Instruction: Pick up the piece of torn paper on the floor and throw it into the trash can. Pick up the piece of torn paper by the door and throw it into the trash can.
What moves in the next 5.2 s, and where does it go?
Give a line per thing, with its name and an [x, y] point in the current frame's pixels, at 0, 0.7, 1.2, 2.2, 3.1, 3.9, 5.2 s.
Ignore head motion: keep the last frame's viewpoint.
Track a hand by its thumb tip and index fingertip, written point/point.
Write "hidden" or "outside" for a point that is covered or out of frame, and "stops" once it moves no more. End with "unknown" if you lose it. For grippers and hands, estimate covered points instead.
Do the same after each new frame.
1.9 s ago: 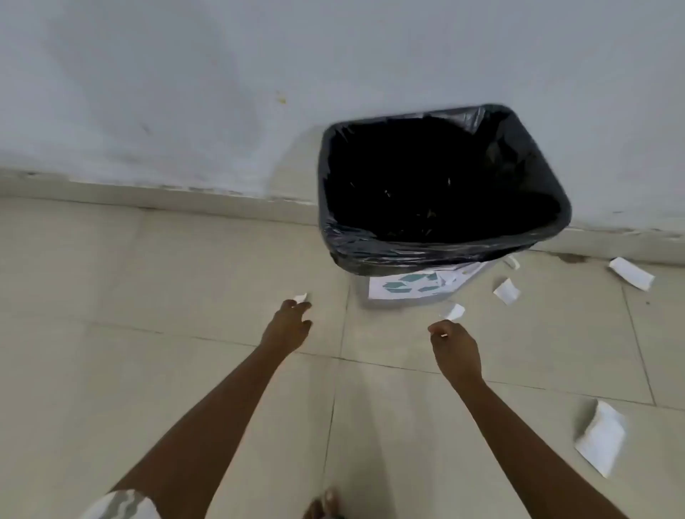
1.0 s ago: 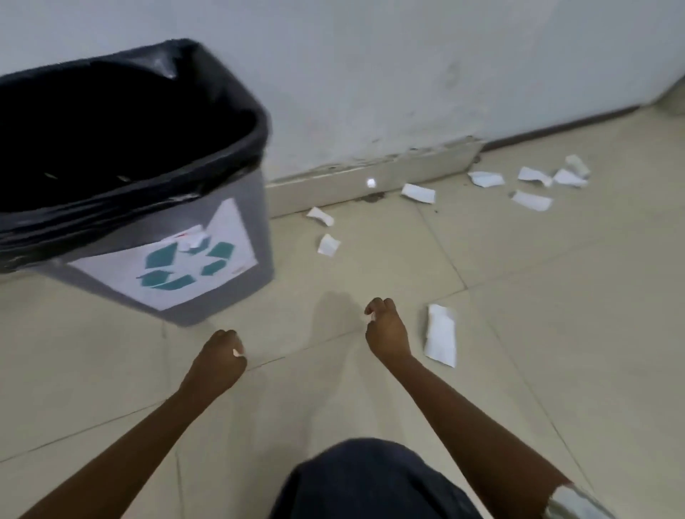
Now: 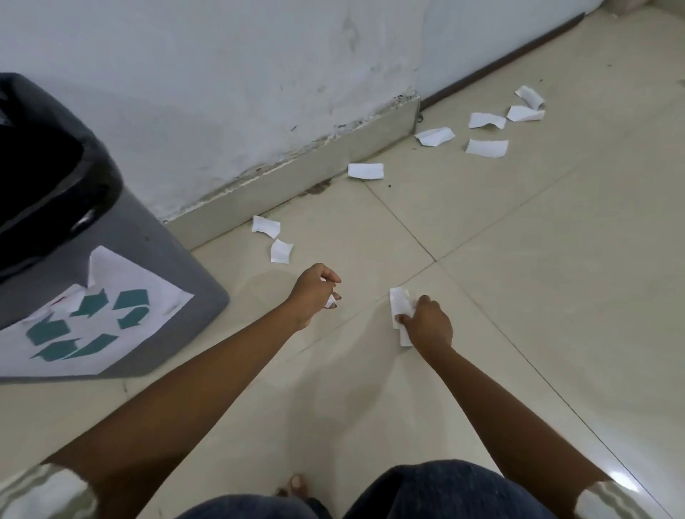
large white paper piece: [402, 314] [371, 290] [350, 270] [307, 166] hidden hidden hidden
square white paper scrap: [281, 251] [278, 245] [271, 233] [239, 184] hidden hidden hidden
small curled paper strip: [265, 226] [265, 226] [265, 226] [246, 149] hidden hidden hidden
rectangular white paper piece: [366, 171] [366, 171] [366, 171] [366, 171] [366, 171] [366, 171] [454, 141]
long white paper piece: [487, 148] [487, 148] [487, 148] [487, 148] [487, 148] [487, 148] [475, 132]
left hand: [324, 287]/[338, 284] [285, 266]/[286, 255] [276, 254]/[282, 232] [218, 106]/[203, 143] outside outside [449, 132]/[449, 139]
right hand: [399, 316]/[419, 308] [373, 294]/[374, 291] [352, 272]/[345, 265] [300, 166]/[294, 149] outside outside [490, 124]/[486, 129]

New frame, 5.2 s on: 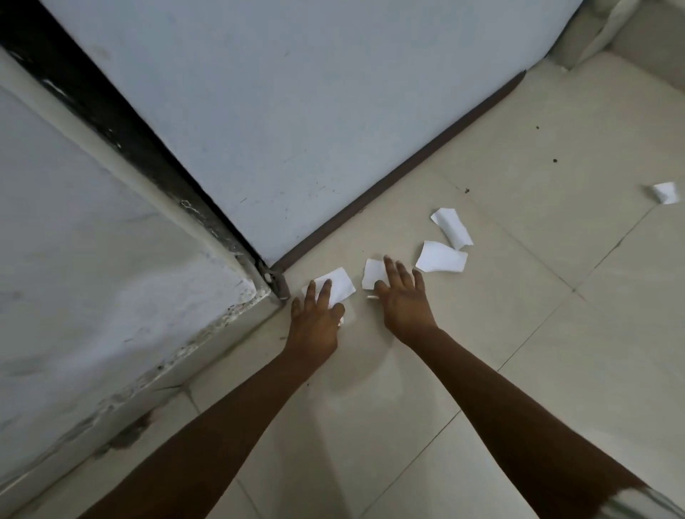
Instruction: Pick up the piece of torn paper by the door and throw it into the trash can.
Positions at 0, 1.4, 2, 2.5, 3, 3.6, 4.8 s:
creased white paper piece: [332, 287] [426, 243] [418, 277] [408, 278] [393, 286] [289, 508] hidden
curved white paper piece: [376, 274] [477, 308] [475, 288] [476, 286] [459, 284] hidden hidden
torn white paper piece: [441, 258] [489, 268] [494, 264] [492, 263] [476, 268] outside hidden
curled white paper strip: [452, 228] [450, 277] [445, 268] [443, 254] [429, 251] [302, 250] hidden
left hand: [329, 316]/[333, 315] [431, 263]/[439, 256] [421, 267]/[417, 273] [415, 263]/[413, 271] [409, 271]/[412, 253] unknown
right hand: [388, 297]/[386, 292] [500, 317]/[477, 290] [497, 294]/[491, 264] [497, 280]/[494, 278] [489, 292]/[479, 285] unknown

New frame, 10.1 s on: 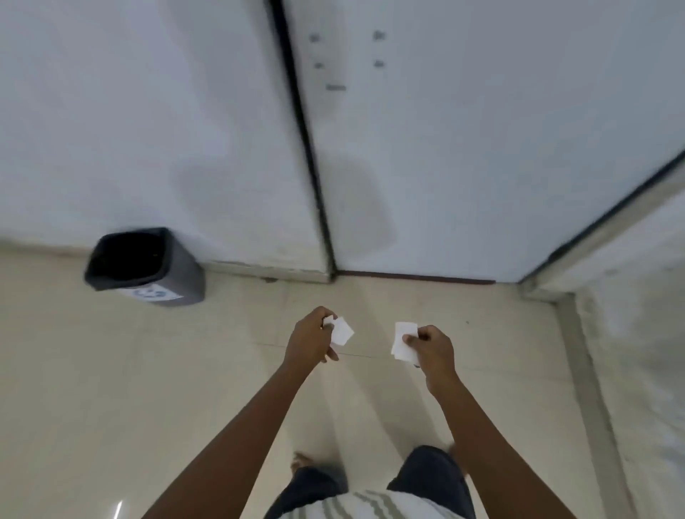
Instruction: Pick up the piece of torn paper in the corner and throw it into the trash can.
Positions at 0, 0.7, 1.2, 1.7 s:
small folded paper scrap: [329, 321] [81, 280] [22, 254] hidden
small square paper scrap: [341, 332] [97, 278] [36, 252] [22, 239]
square white paper piece: [406, 340] [155, 259] [89, 238] [60, 232]
left hand: [326, 328]/[338, 324] [75, 287]/[89, 279] [16, 257]/[29, 258] [4, 240]/[17, 243]
right hand: [408, 339]/[412, 340] [153, 255]/[156, 253] [87, 234]/[92, 234] [69, 227]/[62, 230]

